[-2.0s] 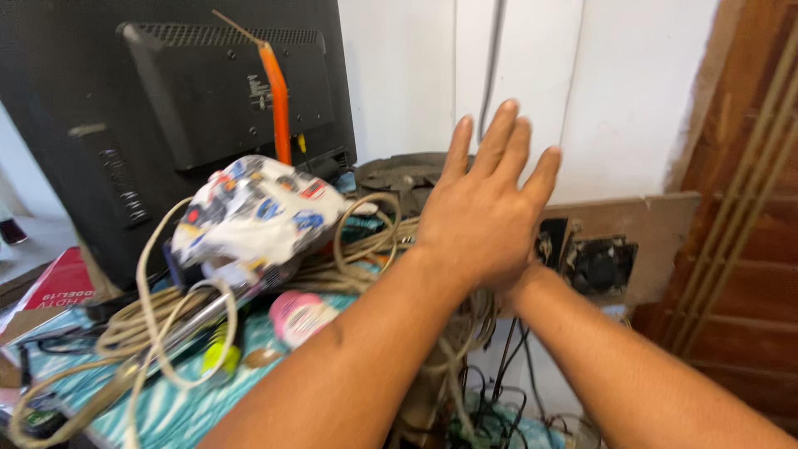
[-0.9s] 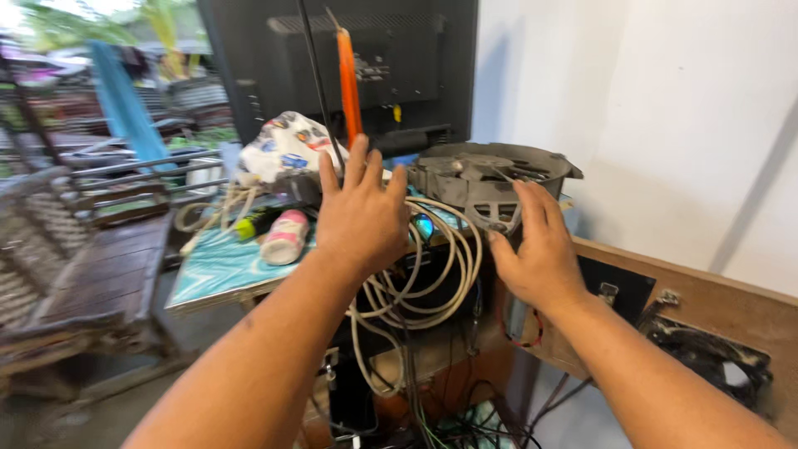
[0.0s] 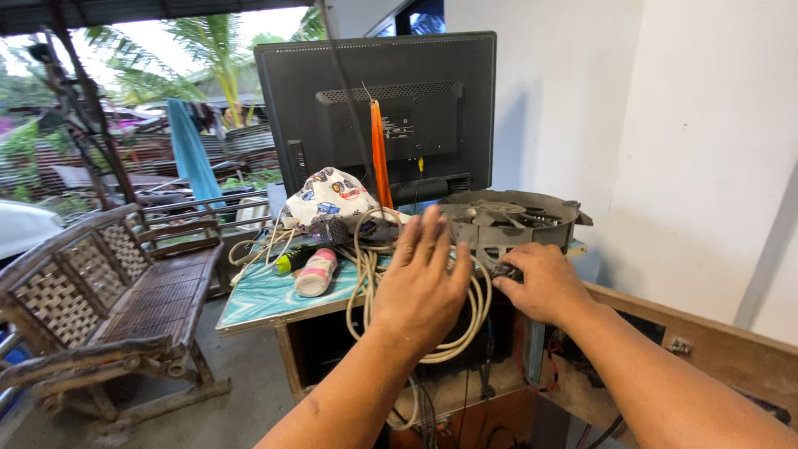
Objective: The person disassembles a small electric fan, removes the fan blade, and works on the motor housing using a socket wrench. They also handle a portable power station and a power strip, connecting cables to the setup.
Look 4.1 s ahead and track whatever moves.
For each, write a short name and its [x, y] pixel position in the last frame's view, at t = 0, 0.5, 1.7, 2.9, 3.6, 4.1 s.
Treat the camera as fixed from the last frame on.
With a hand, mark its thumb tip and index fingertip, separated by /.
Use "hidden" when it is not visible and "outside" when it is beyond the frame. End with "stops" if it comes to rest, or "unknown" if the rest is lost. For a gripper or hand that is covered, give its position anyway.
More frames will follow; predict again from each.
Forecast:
round black radiator fan: [509, 222] [531, 226] [566, 188] [567, 234] [578, 232] [625, 263]
left hand: [453, 277]/[456, 238] [525, 298]/[500, 271] [522, 198]/[518, 199] [569, 291]/[545, 272] [551, 243]/[482, 258] [568, 286]/[529, 296]
right hand: [500, 283]/[504, 259] [540, 256]/[549, 226] [536, 233]/[517, 240] [601, 197]/[548, 234] [601, 261]/[579, 267] [683, 308]/[643, 312]

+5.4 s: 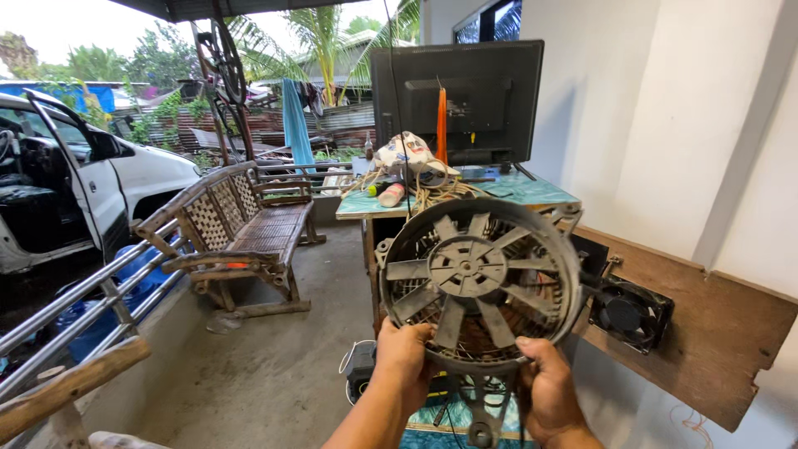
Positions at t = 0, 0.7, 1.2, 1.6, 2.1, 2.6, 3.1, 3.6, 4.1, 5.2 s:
round black radiator fan: [476, 281] [332, 306] [240, 349] [223, 359] [236, 370] [201, 416] outside outside outside outside
left hand: [431, 326]/[421, 310] [276, 376]/[266, 336] [193, 427]/[145, 351] [200, 448]/[142, 328] outside/[190, 342] outside/[159, 393] outside outside outside outside
right hand: [527, 339]/[508, 334] [404, 358]/[388, 334] [320, 405]/[295, 381] [315, 414]/[287, 394] [331, 411]/[302, 398] [282, 430]/[254, 430] outside outside outside outside

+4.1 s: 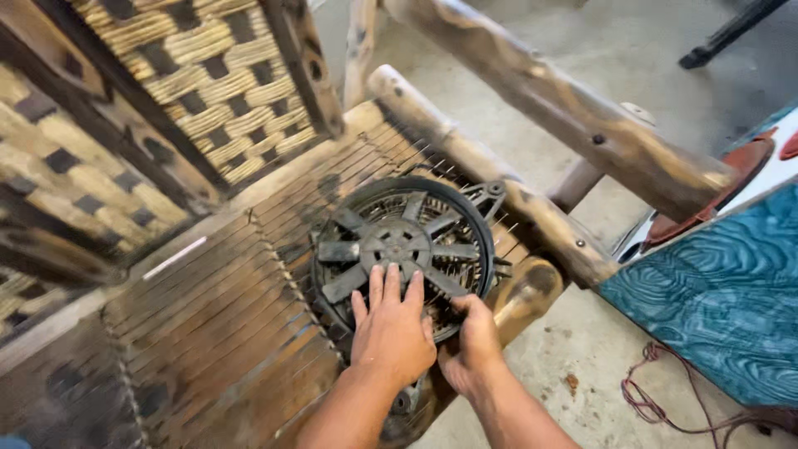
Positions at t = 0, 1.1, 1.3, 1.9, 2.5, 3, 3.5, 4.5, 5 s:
round black radiator fan: [403, 256] [392, 240] [391, 230] [395, 222] [401, 217] [395, 218] [397, 220] [362, 199] [362, 199]
left hand: [428, 327]/[413, 274] [450, 319]/[421, 256] [449, 311]/[422, 255] [445, 312]/[425, 262] [447, 308]/[430, 259] [446, 305]/[429, 257] [444, 297]/[426, 248] [430, 334]/[387, 270] [631, 250]/[593, 172]
right hand: [453, 300]/[433, 292] [460, 253]/[443, 270] [456, 247]/[443, 259] [459, 244]/[454, 252] [460, 253]/[459, 258] [459, 253]/[457, 255] [460, 250]/[459, 247] [435, 277]/[442, 258] [736, 185]/[738, 177]

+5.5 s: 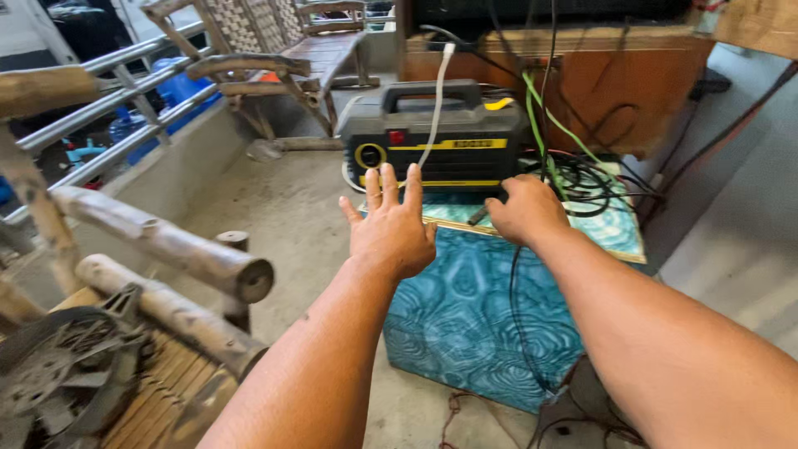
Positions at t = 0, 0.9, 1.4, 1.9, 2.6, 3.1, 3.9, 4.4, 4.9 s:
Y-shaped metal socket wrench: [479, 215] [469, 219] hidden hidden [547, 190] [549, 187] [537, 223] [454, 245] [299, 310]
left hand: [432, 226]/[409, 164] [461, 171]/[475, 116] [452, 164]/[472, 113] [446, 159]/[467, 106] [441, 169]/[463, 105] [443, 175]/[460, 107] [451, 188]/[462, 115] [432, 247]/[429, 189] [323, 311]/[320, 309]
right hand: [486, 202]/[504, 186] [465, 214]/[500, 198] [476, 220]/[496, 205] [524, 222]/[525, 219] [571, 213]/[569, 205] [573, 230]/[583, 199] [554, 240]/[561, 245] [482, 260]/[483, 258] [349, 297]/[334, 291]

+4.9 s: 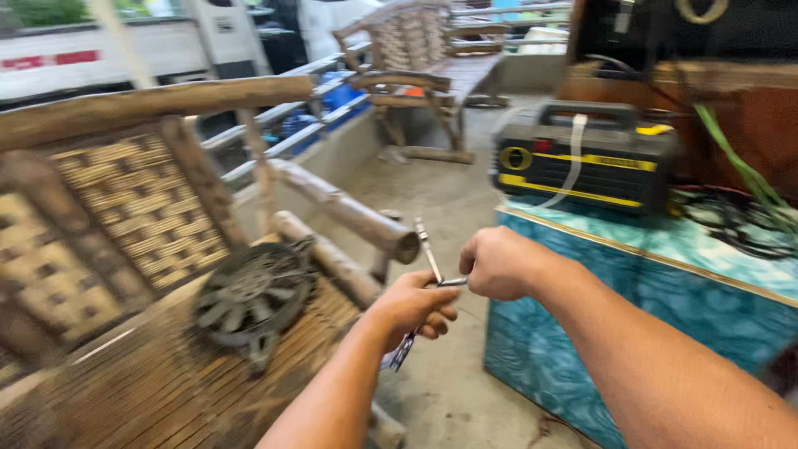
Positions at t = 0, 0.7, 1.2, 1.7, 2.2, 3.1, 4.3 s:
round black radiator fan: [253, 297] [253, 297] [253, 297] [253, 297] [268, 285] [304, 340] [313, 346]
Y-shaped metal socket wrench: [439, 284] [259, 340] [262, 366] [265, 355] [265, 348] [265, 364] [273, 294]
left hand: [457, 289]/[452, 290] [265, 330]/[277, 323] [270, 354]/[279, 354] [270, 350]/[269, 334] [269, 347]/[270, 338] [272, 359]/[273, 360] [278, 312]/[281, 293]
right hand: [483, 282]/[468, 277] [298, 320]/[298, 281] [328, 353]/[329, 315] [301, 360]/[301, 316] [298, 323]/[298, 316] [324, 369]/[343, 329] [296, 375]/[315, 336]

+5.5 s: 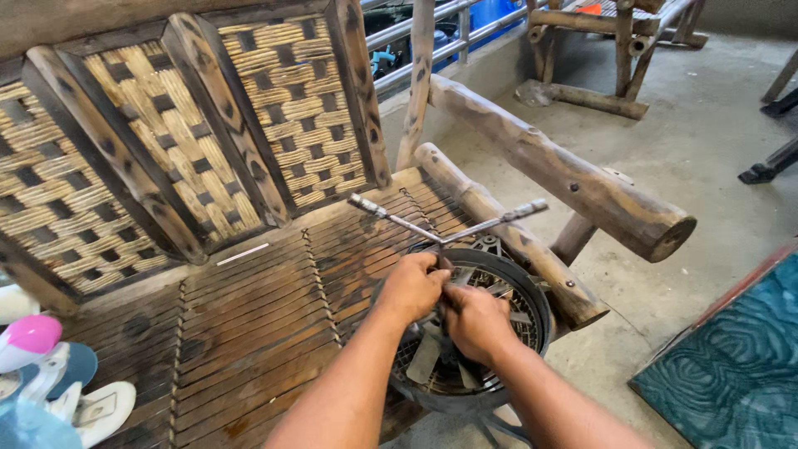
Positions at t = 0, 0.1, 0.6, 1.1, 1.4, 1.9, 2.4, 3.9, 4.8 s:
Y-shaped metal socket wrench: [441, 243] [437, 241] [442, 237] [453, 239] [444, 239] [450, 232] [483, 252] [440, 259] [447, 238]
left hand: [449, 271]/[447, 268] [446, 270]/[442, 270] [448, 268]/[445, 268] [454, 272]/[451, 269] [448, 276]/[444, 272] [435, 245]/[422, 226] [486, 256]/[490, 249] [463, 285]/[450, 270] [442, 267]/[454, 236]
right hand: [443, 307]/[443, 292] [447, 319]/[453, 293] [442, 326]/[453, 299] [439, 325]/[452, 299] [437, 325]/[446, 296] [443, 298]/[444, 298] [442, 312]/[443, 296] [429, 343]/[449, 301] [427, 343]/[453, 296]

